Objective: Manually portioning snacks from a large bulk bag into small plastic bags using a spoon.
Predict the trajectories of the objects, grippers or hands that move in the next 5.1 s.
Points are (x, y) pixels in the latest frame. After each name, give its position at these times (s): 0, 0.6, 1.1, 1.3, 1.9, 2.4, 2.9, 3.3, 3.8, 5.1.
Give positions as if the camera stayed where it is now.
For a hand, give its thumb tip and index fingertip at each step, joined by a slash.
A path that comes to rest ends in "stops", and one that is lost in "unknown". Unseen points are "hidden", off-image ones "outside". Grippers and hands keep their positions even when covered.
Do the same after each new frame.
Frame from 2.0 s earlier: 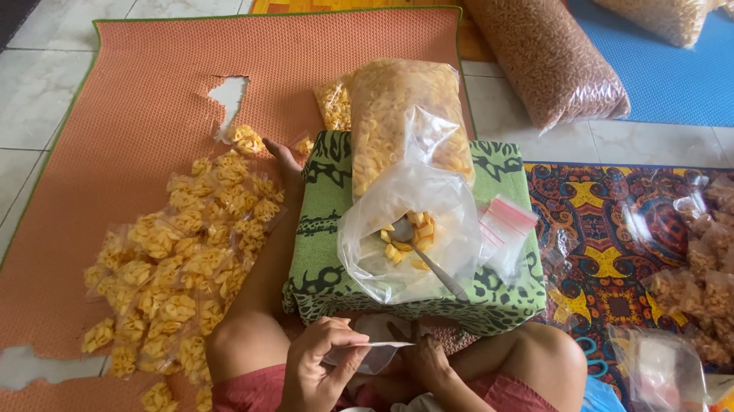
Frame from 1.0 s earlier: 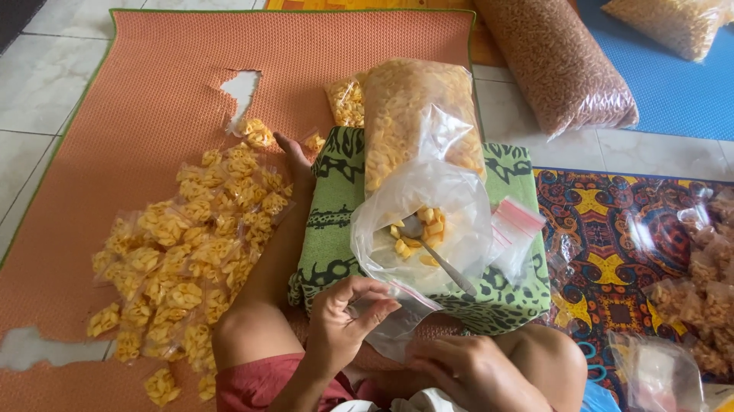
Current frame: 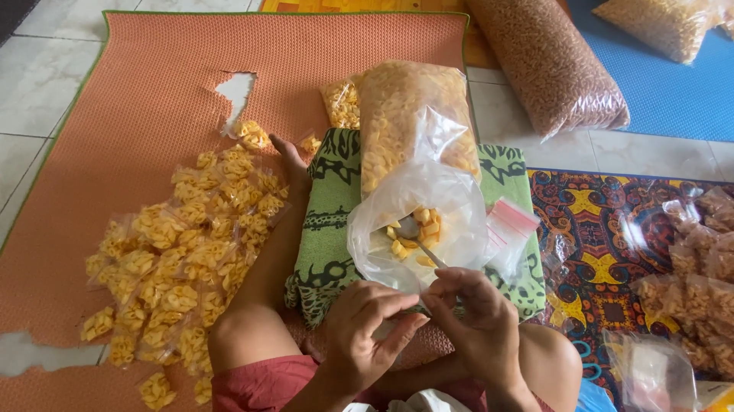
small clear zip bag: (413, 317) (402, 323) (402, 322) (400, 324) (396, 327) (398, 339) (385, 334) (372, 339) (383, 361) (372, 308)
metal spoon: (432, 255) (432, 255) (432, 255) (432, 255) (432, 255) (432, 255) (432, 255) (432, 255) (432, 255) (413, 254)
left hand: (421, 317)/(414, 305) (407, 312)/(407, 306) (398, 321)/(396, 301) (381, 314)/(391, 298) (425, 372)/(428, 284) (403, 338)/(418, 288) (413, 356)/(409, 296) (412, 351)/(390, 305) (418, 379)/(405, 341) (396, 315)/(386, 285)
right hand: (431, 308)/(439, 277) (418, 325)/(436, 307) (419, 314)/(421, 311) (382, 385)/(402, 306) (400, 361)/(404, 343) (411, 374)/(421, 362) (407, 373)/(404, 359) (394, 398)/(380, 359) (407, 354)/(398, 322) (408, 269)/(409, 252)

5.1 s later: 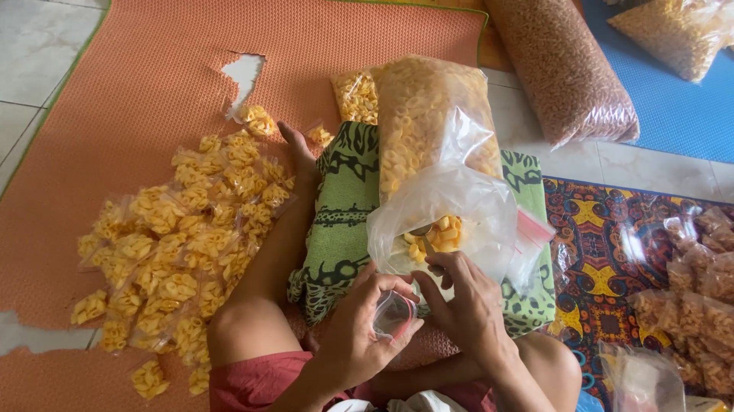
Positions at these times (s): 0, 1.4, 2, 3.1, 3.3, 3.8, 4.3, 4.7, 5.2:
metal spoon: (438, 263) (456, 269) (488, 273) (465, 333) (450, 349) (456, 267) (456, 263) (479, 272) (495, 317)
left hand: (417, 325)/(410, 294) (405, 321)/(400, 290) (405, 314)/(391, 280) (422, 330)/(401, 294) (423, 335)/(409, 294) (419, 328)/(405, 291) (416, 325)/(400, 286) (415, 322)/(400, 286) (418, 319)/(397, 283)
right hand: (428, 276)/(430, 259) (451, 300)/(456, 297) (538, 292)/(522, 292) (509, 370)/(514, 372) (508, 386)/(506, 361) (469, 290)/(467, 276) (483, 284)/(474, 278) (528, 292)/(513, 288) (581, 328)/(555, 329)

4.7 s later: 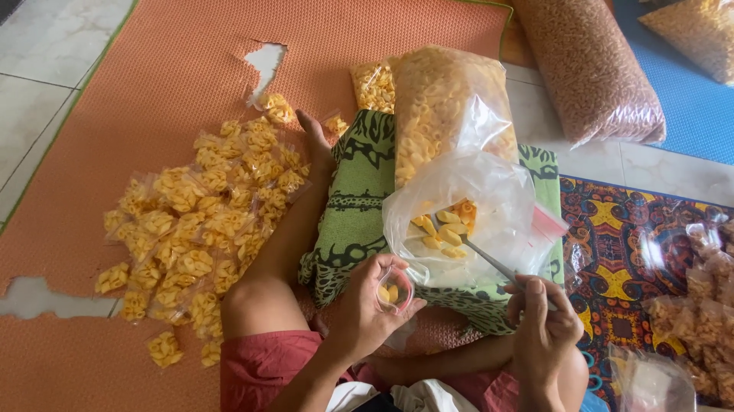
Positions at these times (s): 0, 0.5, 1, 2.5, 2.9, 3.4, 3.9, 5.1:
small clear zip bag: (392, 294) (395, 291) (400, 296) (403, 315) (408, 323) (401, 312) (389, 298) (391, 286)
metal spoon: (487, 260) (502, 301) (463, 298) (492, 314) (468, 328) (508, 275) (445, 255) (452, 312)
left hand: (422, 305)/(409, 269) (425, 303)/(406, 266) (418, 303)/(406, 265) (420, 355)/(434, 293) (419, 355)/(433, 303) (422, 344)/(439, 280) (418, 309)/(406, 268) (421, 290)/(392, 244)
right hand: (536, 284)/(520, 279) (587, 318)/(561, 319) (492, 309)/(492, 315) (572, 367)/(549, 352) (532, 357)/(521, 349) (568, 345)/(558, 327) (456, 279)/(451, 263) (480, 385)/(480, 382)

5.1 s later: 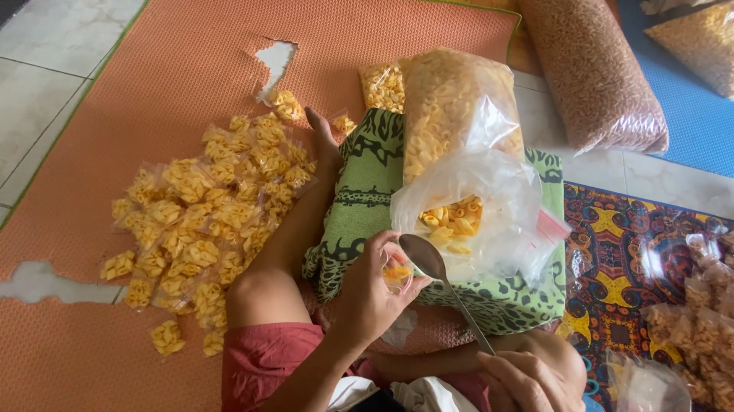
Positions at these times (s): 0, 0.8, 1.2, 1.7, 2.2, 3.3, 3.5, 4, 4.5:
small clear zip bag: (397, 276) (395, 279) (394, 281) (395, 277) (402, 282) (404, 288) (400, 301) (416, 335) (439, 316)
metal spoon: (456, 301) (443, 231) (451, 233) (494, 276) (474, 305) (457, 330) (494, 247) (463, 238) (463, 238)
left hand: (426, 281)/(399, 234) (427, 286)/(397, 235) (428, 286)/(396, 236) (426, 284)/(398, 236) (430, 290)/(402, 236) (433, 300)/(408, 241) (428, 302)/(402, 239) (432, 357)/(454, 249) (439, 348)/(448, 290)
right hand: (482, 371)/(483, 368) (448, 248)/(448, 237) (465, 254)/(459, 246) (543, 304)/(530, 299) (513, 358)/(507, 347) (487, 390)/(492, 387) (521, 307)/(507, 285) (449, 339)/(432, 319) (468, 316)/(465, 306)

